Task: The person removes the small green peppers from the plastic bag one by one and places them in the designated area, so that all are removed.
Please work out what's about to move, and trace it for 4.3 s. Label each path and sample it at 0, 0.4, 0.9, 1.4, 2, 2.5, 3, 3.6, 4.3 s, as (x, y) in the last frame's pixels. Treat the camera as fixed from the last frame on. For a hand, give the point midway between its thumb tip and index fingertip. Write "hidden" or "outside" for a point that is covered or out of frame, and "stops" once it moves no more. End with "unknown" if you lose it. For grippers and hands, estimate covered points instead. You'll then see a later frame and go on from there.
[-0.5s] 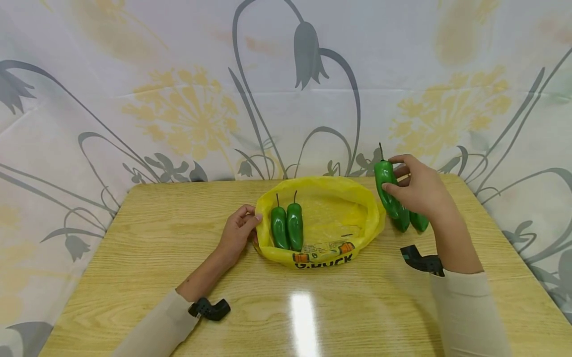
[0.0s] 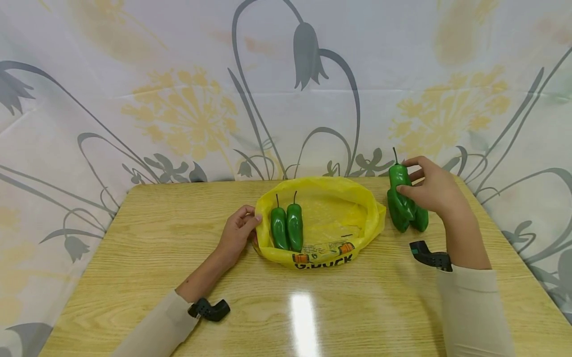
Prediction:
small green pepper: (401, 189) (415, 194) (430, 197) (438, 203) (437, 209) stops
right hand: (401, 176) (416, 178) (430, 183) (440, 188) (441, 195) (439, 196) (441, 191) (440, 179) (404, 171)

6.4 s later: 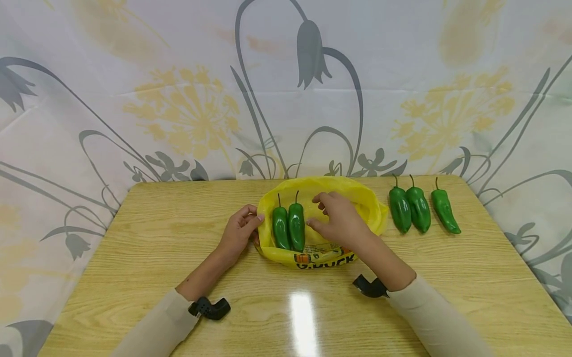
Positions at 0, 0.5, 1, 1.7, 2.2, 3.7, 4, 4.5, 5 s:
small green pepper: (297, 226) (297, 226) (296, 225) (300, 224) (301, 225) (332, 204) (346, 199) (376, 190) (389, 197)
yellow plastic bag: (321, 222) (321, 222) (321, 222) (321, 222) (321, 222) (321, 222) (319, 223) (316, 220) (310, 218)
left hand: (266, 217) (266, 217) (266, 217) (266, 217) (266, 218) (266, 216) (264, 215) (260, 212) (253, 210)
right hand: (312, 212) (301, 218) (296, 220) (300, 219) (302, 218) (335, 202) (348, 193) (378, 184) (390, 188)

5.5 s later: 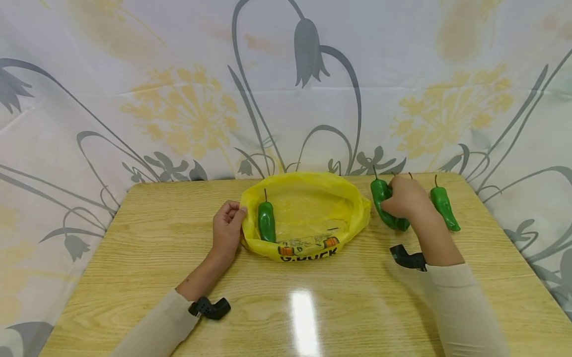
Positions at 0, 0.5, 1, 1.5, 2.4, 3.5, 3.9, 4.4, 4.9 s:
right hand: (389, 200) (385, 206) (383, 207) (382, 206) (379, 204) (363, 188) (330, 195) (296, 203) (274, 212)

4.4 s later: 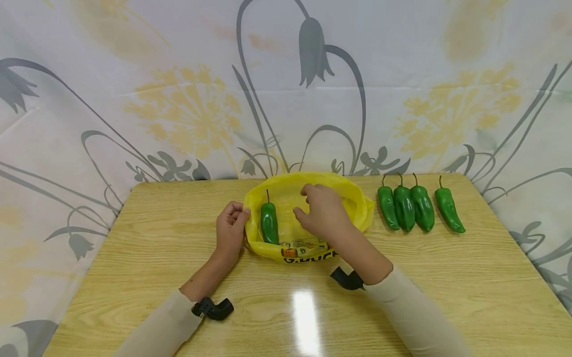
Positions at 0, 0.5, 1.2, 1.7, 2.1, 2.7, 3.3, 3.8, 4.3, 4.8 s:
small green pepper: (269, 223) (269, 223) (266, 221) (271, 220) (273, 219) (277, 218) (283, 209) (295, 208) (315, 206) (335, 207)
right hand: (300, 203) (277, 212) (270, 220) (275, 221) (279, 218) (284, 215) (287, 204) (297, 199) (317, 199) (338, 199)

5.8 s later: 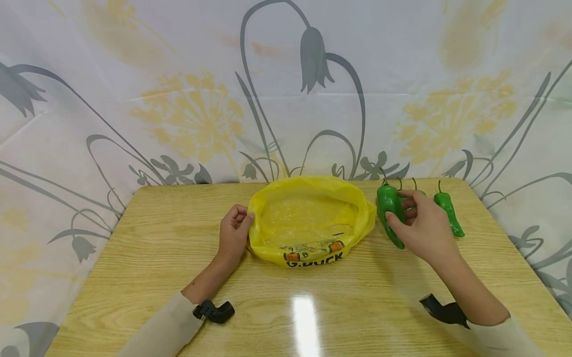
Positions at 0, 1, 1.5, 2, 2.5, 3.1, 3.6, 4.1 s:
small green pepper: (390, 211) (432, 197) (453, 199) (464, 204) (459, 210) (452, 210) stops
right hand: (394, 203) (437, 190) (460, 191) (473, 199) (470, 205) (463, 207) stops

